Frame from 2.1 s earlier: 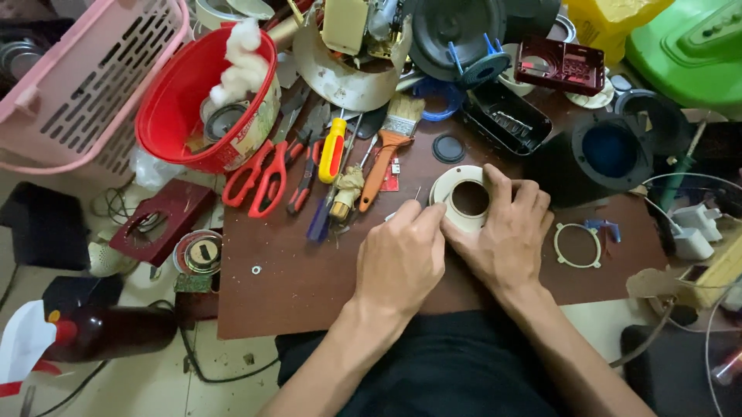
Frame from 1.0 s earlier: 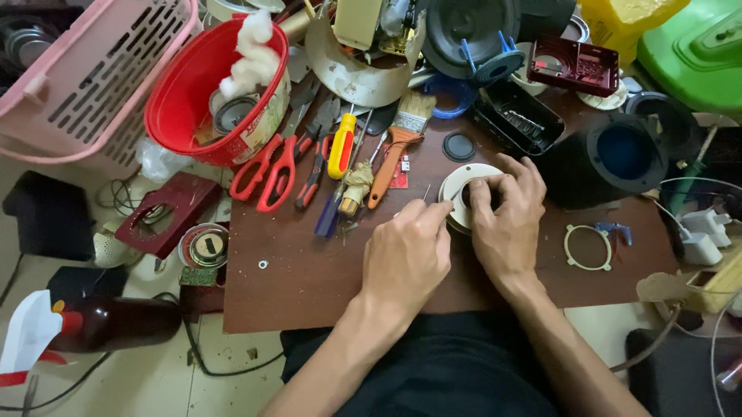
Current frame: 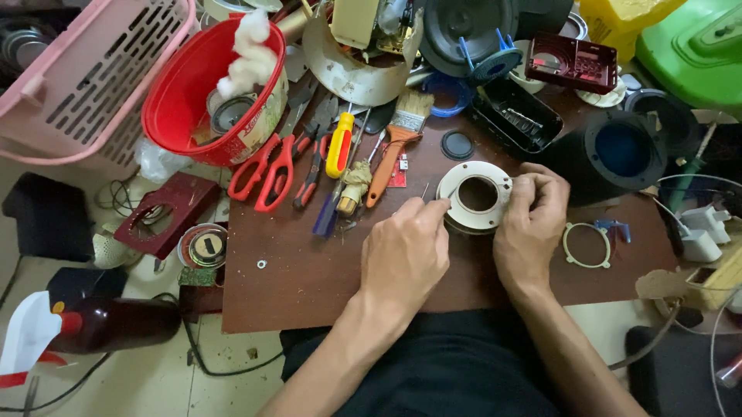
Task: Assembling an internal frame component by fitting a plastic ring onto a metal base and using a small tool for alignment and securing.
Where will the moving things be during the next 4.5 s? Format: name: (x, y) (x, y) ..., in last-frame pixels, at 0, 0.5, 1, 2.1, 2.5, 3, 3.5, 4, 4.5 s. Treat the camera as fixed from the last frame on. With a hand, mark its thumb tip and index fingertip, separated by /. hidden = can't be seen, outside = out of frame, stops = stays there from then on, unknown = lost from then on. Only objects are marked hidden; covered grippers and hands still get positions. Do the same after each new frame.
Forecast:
left hand: (437, 223)/(447, 211) (438, 222)/(446, 209) (437, 223)/(447, 209) (444, 220)/(454, 203) (448, 211)/(460, 200) (446, 202)/(456, 198) (440, 197)/(448, 202) (445, 196)/(450, 204) (439, 196)/(449, 199)
right hand: (522, 179)/(516, 185) (553, 176)/(528, 207) (529, 206)/(555, 188) (456, 234)/(497, 169) (457, 235)/(495, 169) (453, 235)/(492, 168) (450, 236)/(489, 168) stops

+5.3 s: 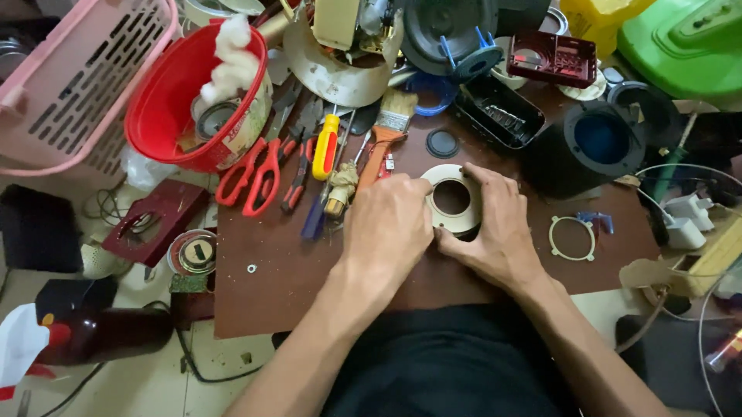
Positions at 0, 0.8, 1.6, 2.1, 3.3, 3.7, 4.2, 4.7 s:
small thin metal tool: hidden hidden (415, 197) (420, 212) (423, 210) (423, 210) (428, 206) hidden
left hand: (421, 192)/(425, 195) (427, 210)/(439, 202) (415, 219)/(418, 196) (419, 230)/(426, 206) (420, 230)/(425, 208) (421, 231)/(426, 207) (422, 231)/(425, 207) (424, 206)/(430, 197)
right hand: (436, 238)/(464, 166) (437, 236)/(466, 166) (453, 189)/(466, 175) (448, 181)/(452, 181) (491, 163)/(485, 166) (511, 162)/(492, 165) (512, 184)/(515, 173) (435, 220)/(485, 165)

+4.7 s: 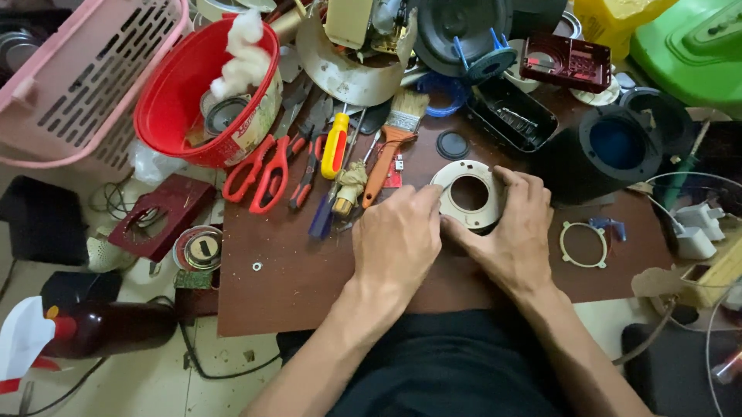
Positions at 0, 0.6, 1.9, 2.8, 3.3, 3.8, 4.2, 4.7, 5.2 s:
left hand: (435, 207)/(441, 199) (430, 200)/(448, 191) (434, 211)/(443, 204) (428, 180)/(444, 184) (427, 185)/(446, 188) (425, 185)/(445, 184) (423, 184)/(441, 184) (426, 184)/(444, 184) (432, 193)/(445, 192)
right hand: (444, 222)/(498, 167) (445, 224)/(493, 164) (447, 225)/(487, 157) (454, 242)/(488, 147) (456, 241)/(486, 145) stops

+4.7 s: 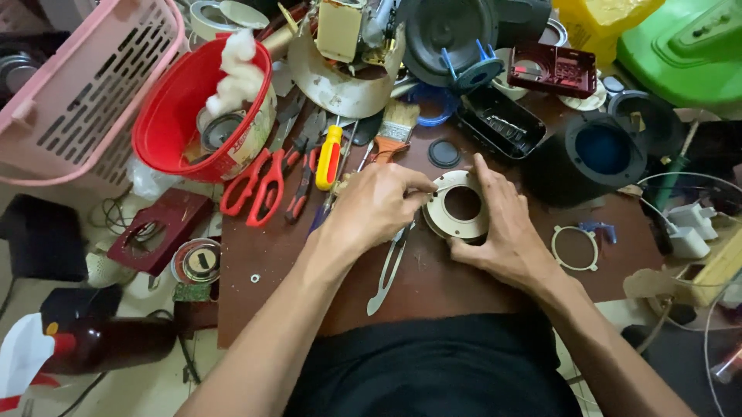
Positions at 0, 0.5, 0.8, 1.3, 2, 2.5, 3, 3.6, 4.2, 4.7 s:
cream plastic ring frame assembly: (459, 205) (460, 206) (459, 205) (463, 200) (464, 206) (464, 206) (463, 203) (461, 189) (454, 188) (453, 186)
small thin metal tool: (425, 193) (428, 199) (431, 198) (433, 196) (438, 207) (438, 208) (437, 208) hidden hidden hidden
left hand: (419, 194)/(436, 193) (424, 203)/(438, 201) (420, 205)/(437, 199) (420, 203)/(433, 203) (428, 215)/(440, 214) (431, 212)/(446, 209) (425, 225)/(436, 213) (430, 225)/(441, 215) (420, 219)/(432, 211) (434, 234)/(445, 227)
right hand: (451, 248)/(477, 153) (453, 247)/(479, 153) (452, 248)/(478, 154) (468, 241)/(489, 154) (440, 243)/(482, 156) (444, 243)/(479, 158) (438, 237)/(492, 156) (451, 229)/(496, 160) (450, 226)/(493, 181) (445, 228)/(487, 161)

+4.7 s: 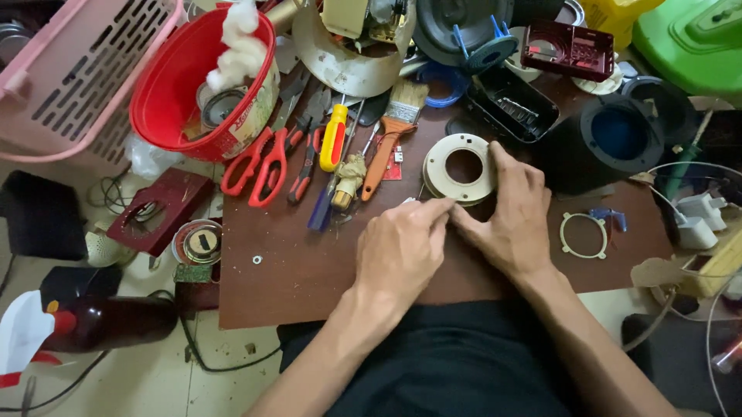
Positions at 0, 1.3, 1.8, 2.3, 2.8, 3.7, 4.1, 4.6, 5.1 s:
small thin metal tool: hidden (450, 206) (439, 205) (422, 192) (424, 200) hidden hidden hidden hidden
left hand: (440, 217)/(452, 210) (440, 220)/(451, 211) (426, 215)/(440, 207) (414, 205)/(424, 192) (413, 210)/(423, 199) (423, 199)/(432, 185) (425, 181)/(438, 183) (416, 168)/(435, 176) (421, 169)/(433, 180)
right hand: (451, 213)/(497, 144) (462, 216)/(505, 137) (447, 209)/(506, 146) (454, 199)/(503, 180) (443, 209)/(505, 170) (439, 221)/(497, 185) (443, 220)/(498, 186) (433, 225)/(500, 143) (437, 215)/(488, 161)

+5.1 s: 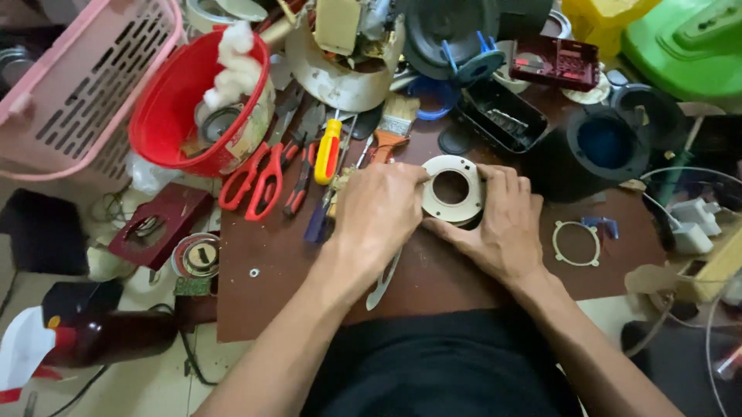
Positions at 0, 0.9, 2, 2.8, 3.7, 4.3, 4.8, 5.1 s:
small thin metal tool: hidden hidden hidden (455, 211) (404, 191) (418, 185) (414, 184) (408, 184)
left hand: (412, 182)/(425, 192) (415, 200)/(422, 193) (424, 194)/(430, 192) (438, 216)/(448, 216) (404, 206)/(411, 205) (419, 197)/(424, 192) (415, 197)/(419, 192) (410, 198)/(415, 199)
right hand: (430, 226)/(478, 172) (433, 228)/(475, 169) (437, 230)/(475, 168) (474, 197)/(474, 211) (431, 228)/(468, 164) stops

